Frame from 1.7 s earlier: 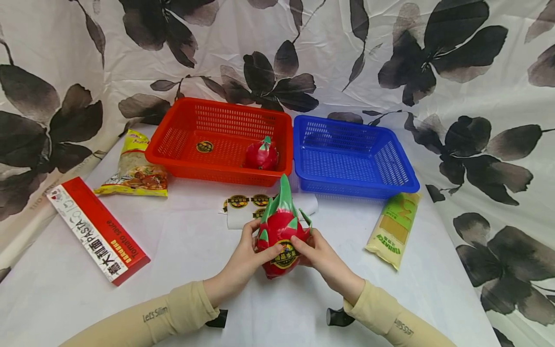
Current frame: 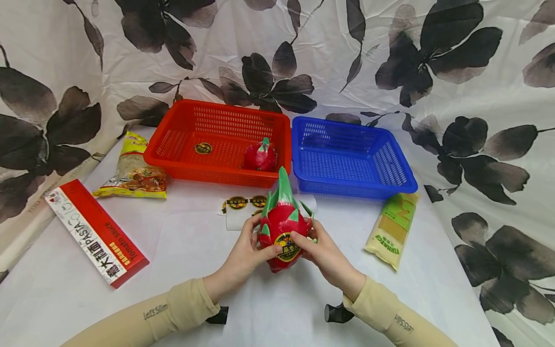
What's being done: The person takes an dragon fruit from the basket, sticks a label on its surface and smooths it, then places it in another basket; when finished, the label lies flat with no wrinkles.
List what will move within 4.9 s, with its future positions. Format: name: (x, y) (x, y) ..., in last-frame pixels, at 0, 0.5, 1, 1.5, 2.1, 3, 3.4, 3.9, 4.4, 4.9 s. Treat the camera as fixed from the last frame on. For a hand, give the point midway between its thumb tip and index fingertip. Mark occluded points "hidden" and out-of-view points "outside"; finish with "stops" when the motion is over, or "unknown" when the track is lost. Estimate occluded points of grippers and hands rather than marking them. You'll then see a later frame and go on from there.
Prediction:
red dragon fruit with green tips: (284, 230) (287, 230) (292, 228) (306, 223) (328, 211) (353, 195) (357, 193) (363, 188) (364, 169) (354, 162)
left hand: (267, 227) (267, 220) (271, 220) (284, 211) (305, 199) (300, 184) stops
right hand: (287, 225) (290, 224) (290, 227) (300, 222) (322, 208) (348, 191) (353, 188) (360, 183) (360, 164) (348, 155)

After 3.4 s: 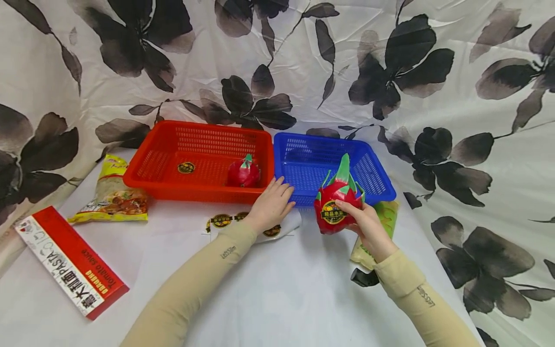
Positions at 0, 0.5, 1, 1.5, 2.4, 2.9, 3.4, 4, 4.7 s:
red dragon fruit with green tips: (337, 202) (343, 197) (343, 179) (333, 173) (323, 161) (310, 169) (306, 173) (305, 176) (303, 177)
right hand: (333, 198) (340, 192) (339, 174) (327, 166) (316, 155) (303, 164) (299, 171) stops

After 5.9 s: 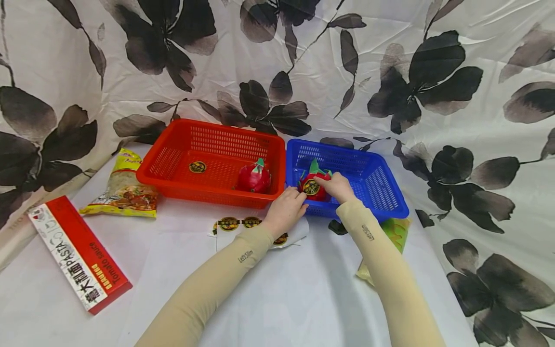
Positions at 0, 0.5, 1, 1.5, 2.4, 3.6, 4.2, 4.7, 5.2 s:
left hand: (298, 202) (298, 203) (298, 202) (298, 202) (258, 180) (243, 180) (240, 179) (241, 179) (246, 175)
right hand: (314, 179) (313, 180) (313, 192) (308, 225) (277, 268) (268, 197) (256, 190) (257, 196) (257, 196)

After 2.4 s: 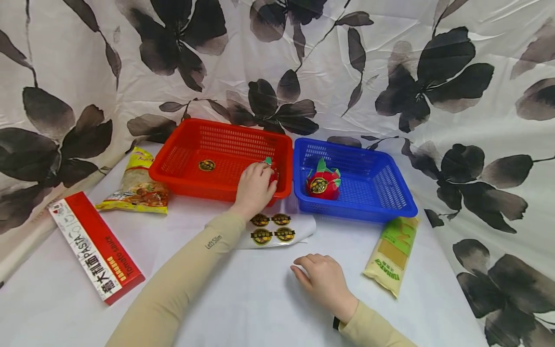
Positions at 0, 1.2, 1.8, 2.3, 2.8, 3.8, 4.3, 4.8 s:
red dragon fruit with green tips: (269, 172) (269, 172) (259, 175) (263, 175) (265, 174) (267, 172) (264, 171) (261, 154)
left hand: (266, 178) (251, 178) (248, 176) (249, 177) (254, 173) (258, 176) (255, 173) (250, 156)
right hand: (285, 264) (276, 195) (264, 188) (265, 194) stops

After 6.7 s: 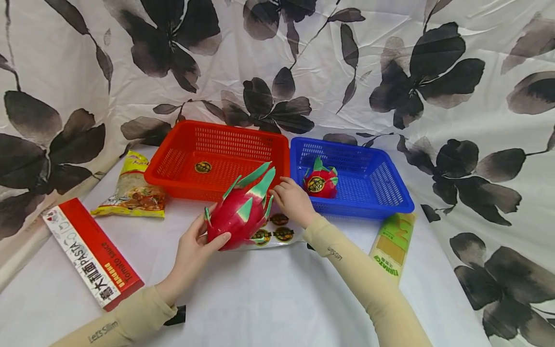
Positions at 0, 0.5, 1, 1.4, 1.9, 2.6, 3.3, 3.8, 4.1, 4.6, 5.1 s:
red dragon fruit with green tips: (238, 216) (240, 239) (254, 258) (266, 274) (269, 287) (275, 302) (277, 311) stops
white sheet of black-and-gold stickers: (273, 231) (273, 231) (273, 231) (273, 231) (273, 231) (273, 231) (273, 231) (267, 235) (272, 234) (266, 239) (273, 246)
left hand: (217, 218) (218, 239) (235, 256) (248, 269) (253, 280) (265, 292) (232, 229) (228, 225) (226, 222) (236, 235) (240, 222)
right hand: (264, 192) (271, 190) (283, 213) (289, 239) (295, 256) (299, 275) (293, 256) (277, 237) (266, 237) (272, 230) (272, 226)

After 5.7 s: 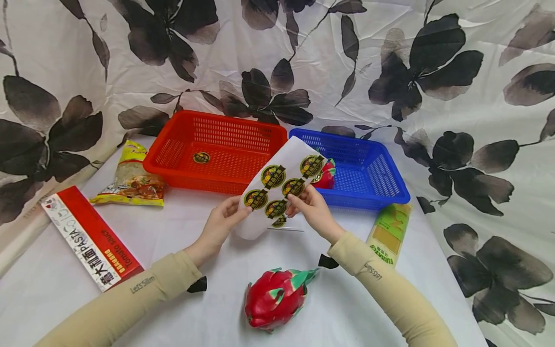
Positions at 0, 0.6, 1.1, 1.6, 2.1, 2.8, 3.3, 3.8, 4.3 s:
white sheet of black-and-gold stickers: (277, 188) (275, 196) (273, 205) (275, 206) (278, 211) stops
left hand: (242, 204) (245, 215) (253, 221) (256, 219) (254, 224) (253, 226) stops
right hand: (281, 195) (293, 184) (265, 201) (256, 219) (258, 221) (257, 223) stops

